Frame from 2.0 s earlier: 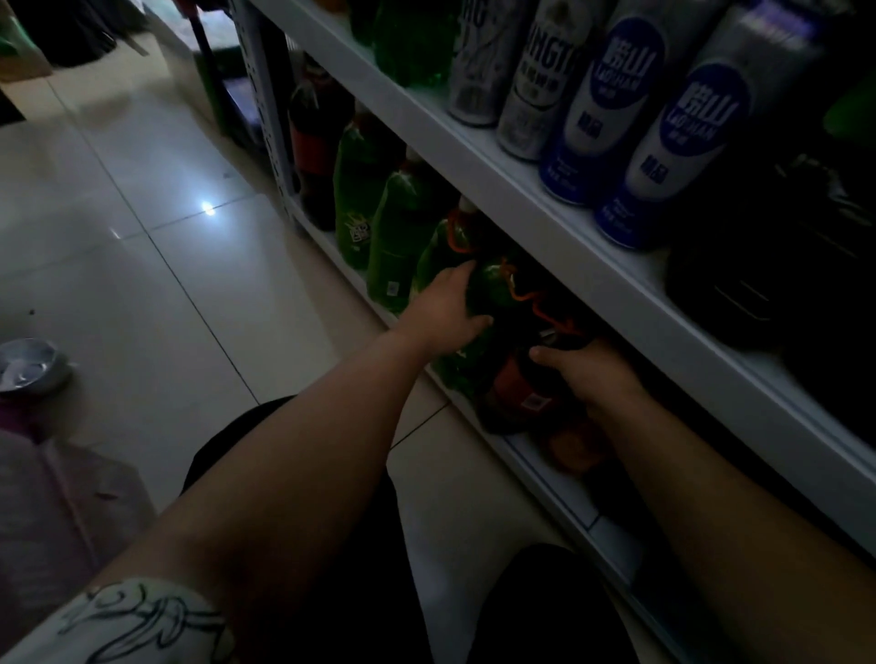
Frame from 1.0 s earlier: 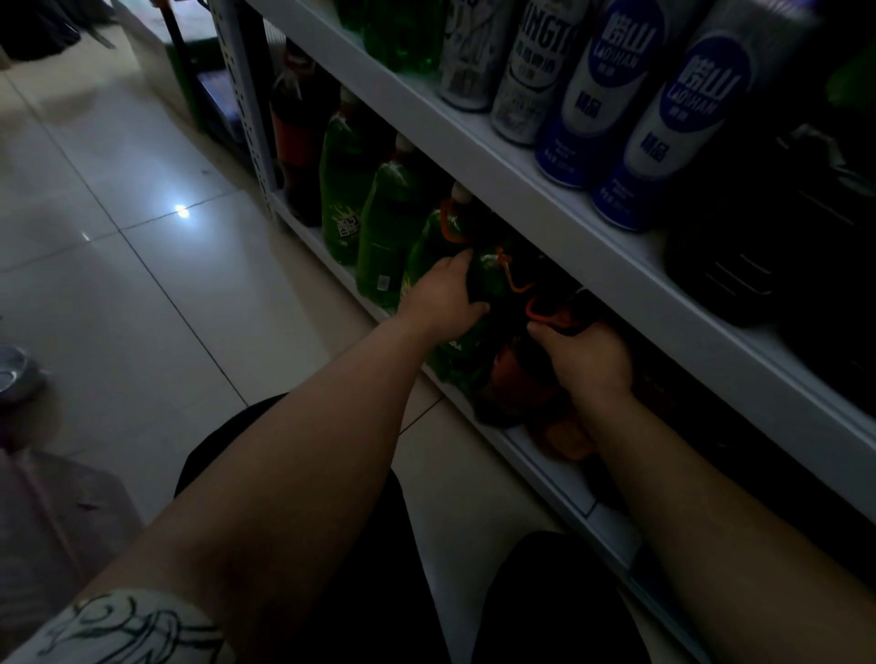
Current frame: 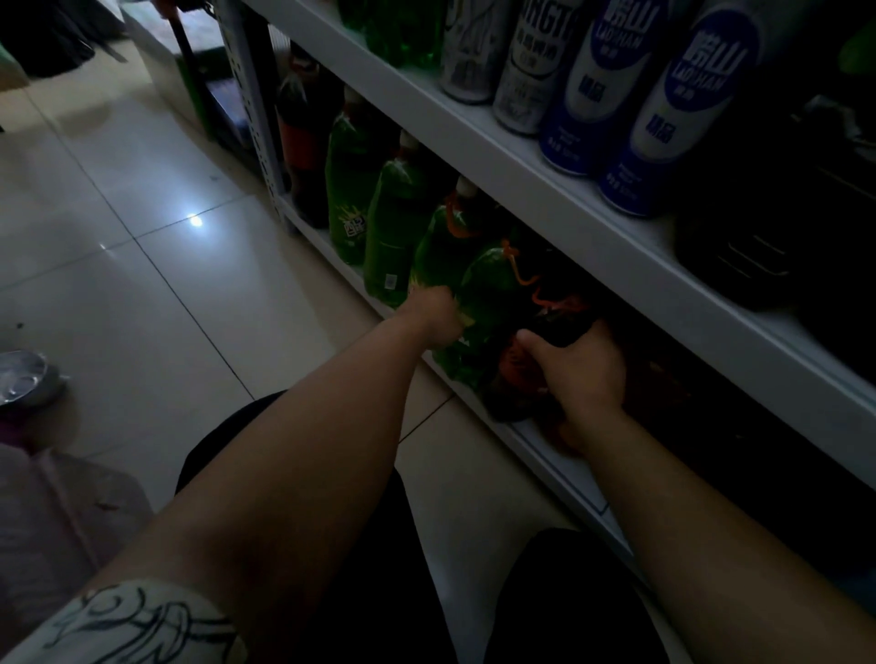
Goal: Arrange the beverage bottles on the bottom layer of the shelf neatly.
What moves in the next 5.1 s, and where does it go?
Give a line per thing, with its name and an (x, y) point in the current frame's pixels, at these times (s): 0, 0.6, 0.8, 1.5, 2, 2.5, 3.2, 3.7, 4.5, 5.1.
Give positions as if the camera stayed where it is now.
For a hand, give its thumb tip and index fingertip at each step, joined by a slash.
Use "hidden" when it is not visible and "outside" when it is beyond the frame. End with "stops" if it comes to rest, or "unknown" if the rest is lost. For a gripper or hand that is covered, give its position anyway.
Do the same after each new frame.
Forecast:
large orange Fanta bottle: (567, 429) (567, 429) (567, 429) (606, 412) (616, 427) (616, 415) (622, 403) stops
large dark cola bottle with red label: hidden (695, 460) (691, 454) (654, 478) (654, 478) (654, 478) (654, 478) (682, 463) (694, 484) (680, 485)
left hand: (467, 316)/(450, 307) (452, 381)/(447, 360) (472, 404)/(458, 388) (522, 396)/(507, 390) (508, 435)/(498, 416) (599, 468)/(577, 410) (605, 449)/(578, 414) (585, 446)/(554, 420) (668, 513)/(663, 442) (617, 505)/(640, 465)
right hand: (519, 327)/(577, 315) (583, 460)/(606, 439) (674, 444)/(692, 432) (618, 354)/(616, 355) (617, 379)/(622, 378) (611, 394)/(623, 374) (662, 377)/(671, 387) (689, 427)/(748, 444) (726, 424)/(755, 425) (706, 427)/(715, 427)

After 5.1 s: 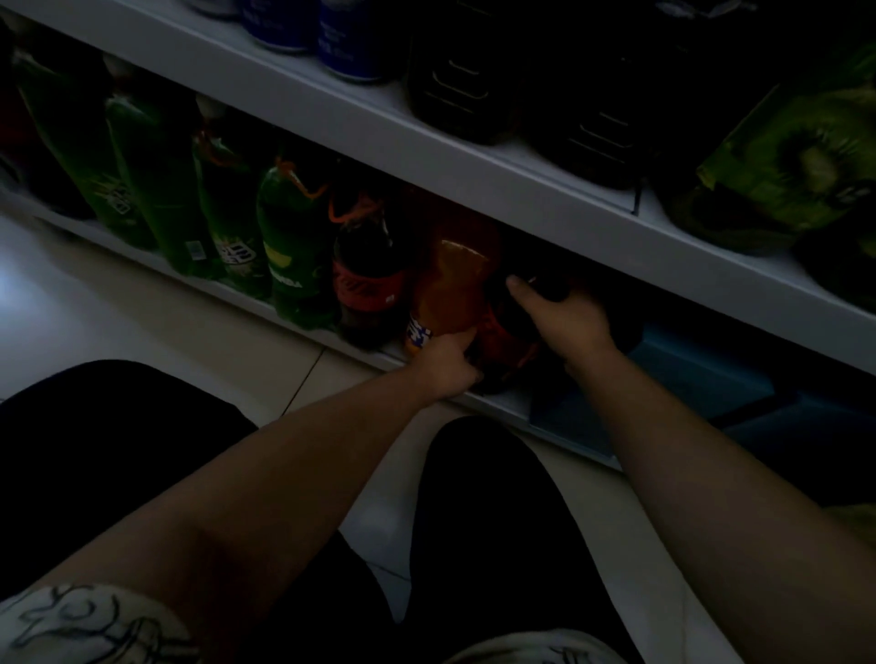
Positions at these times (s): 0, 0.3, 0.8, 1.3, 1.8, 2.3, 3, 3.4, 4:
large dark cola bottle with red label: (517, 335) (518, 332) (528, 334) (526, 336) (495, 340) (464, 345) stops
left hand: (477, 374)/(488, 334) (483, 379)/(491, 342) (485, 372)/(495, 349) (419, 359)/(412, 356) (251, 270)/(246, 277) (293, 305)/(292, 312) (309, 284)/(270, 299) (252, 285)/(276, 289) (292, 282)/(278, 274)
right hand: (508, 273)/(525, 274) (519, 271)/(529, 274) (541, 264)/(566, 263) (530, 333)/(578, 311) (251, 174)/(247, 111) (252, 149)/(251, 139) (242, 164)/(262, 141) (216, 152)/(274, 123) (264, 151)/(299, 141)

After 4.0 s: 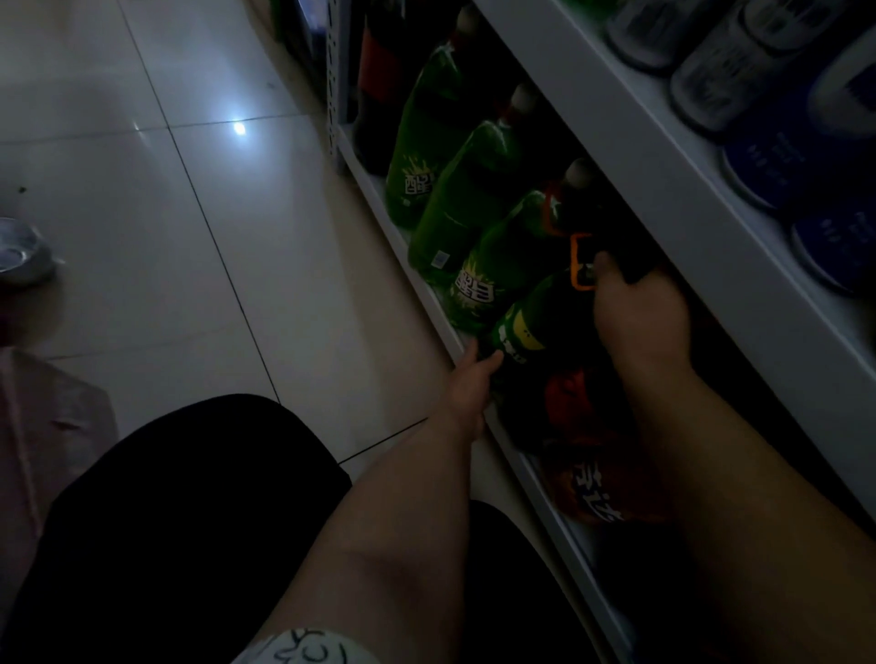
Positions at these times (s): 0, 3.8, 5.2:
large green soda bottle with lemon label and orange handle: (541, 322) (544, 340) (544, 340)
left hand: (504, 351)/(492, 329) (465, 99)/(480, 66) (468, 82)/(459, 34)
right hand: (602, 250)/(630, 250) (377, 248)/(435, 254) (366, 224)/(372, 209)

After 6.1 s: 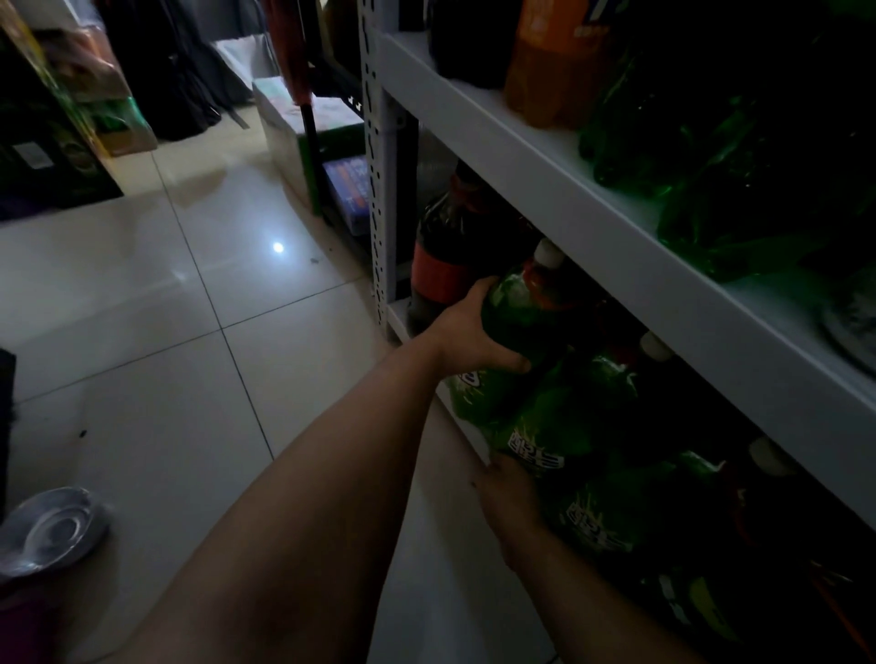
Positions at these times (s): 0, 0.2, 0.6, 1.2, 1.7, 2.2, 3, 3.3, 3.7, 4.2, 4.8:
large green Sprite bottle: (506, 342) (521, 364) stops
large cola bottle with red label: (449, 263) (449, 263) (465, 271) (441, 273) (455, 273) (435, 263) (427, 258) (424, 257) (428, 264) (435, 262) (464, 233)
left hand: (528, 362)/(505, 276) (475, 342)/(478, 324) (501, 223)/(462, 176) (464, 251)/(458, 188) (486, 252)/(438, 195) (402, 282)/(401, 256) (387, 219)/(421, 229) (400, 224)/(423, 236) (399, 221)/(426, 227) (412, 223)/(434, 238) (411, 115)/(413, 98)
right hand: (475, 473)/(483, 452) (456, 480)/(456, 458) (443, 396)/(434, 381) (410, 347)/(412, 330) (409, 367)/(408, 361) (419, 267)/(490, 229) (443, 231)/(427, 230) (436, 255)/(419, 248) (438, 260)/(427, 247) (431, 272)/(455, 245) (484, 153)/(490, 40)

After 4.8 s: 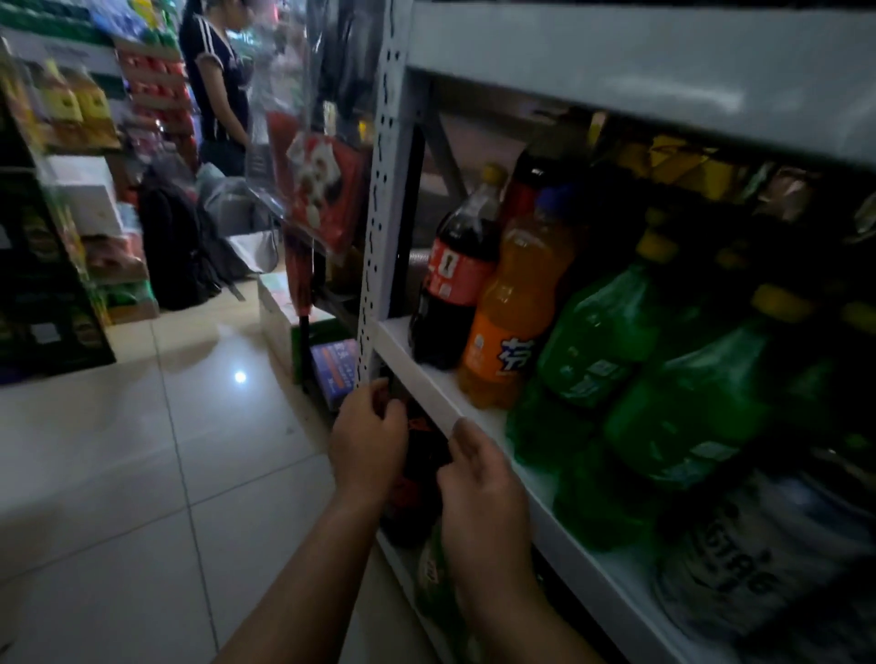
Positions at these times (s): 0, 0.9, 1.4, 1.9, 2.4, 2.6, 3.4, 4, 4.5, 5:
green Sprite bottle with yellow cap: (673, 424) (597, 432) (618, 435) (638, 436) (672, 449) stops
green Sprite bottle with yellow cap: (589, 356) (589, 356) (589, 356) (556, 350) (573, 356) (573, 359) (589, 371) stops
small orange Fanta bottle with blue cap: (517, 304) (517, 304) (517, 304) (517, 304) (517, 304) (517, 304) (509, 294) (514, 311) (514, 322) (513, 324)
left hand: (393, 400)/(395, 384) (858, 369)/(775, 276) (761, 332)/(761, 284) (613, 429)/(565, 347) (592, 445)/(561, 384) (581, 442)/(551, 376) (536, 329)/(487, 289) (523, 376)/(487, 332) (440, 328)/(385, 291) (473, 337)/(447, 296)
right hand: (440, 463)/(443, 405) (839, 636)/(790, 570) (808, 329)/(795, 279) (725, 312)/(753, 257) (676, 250)/(686, 207) (648, 258)/(634, 232) (562, 207)/(552, 187) (527, 196)/(542, 191) (527, 193)/(544, 204) (529, 197)/(542, 206)

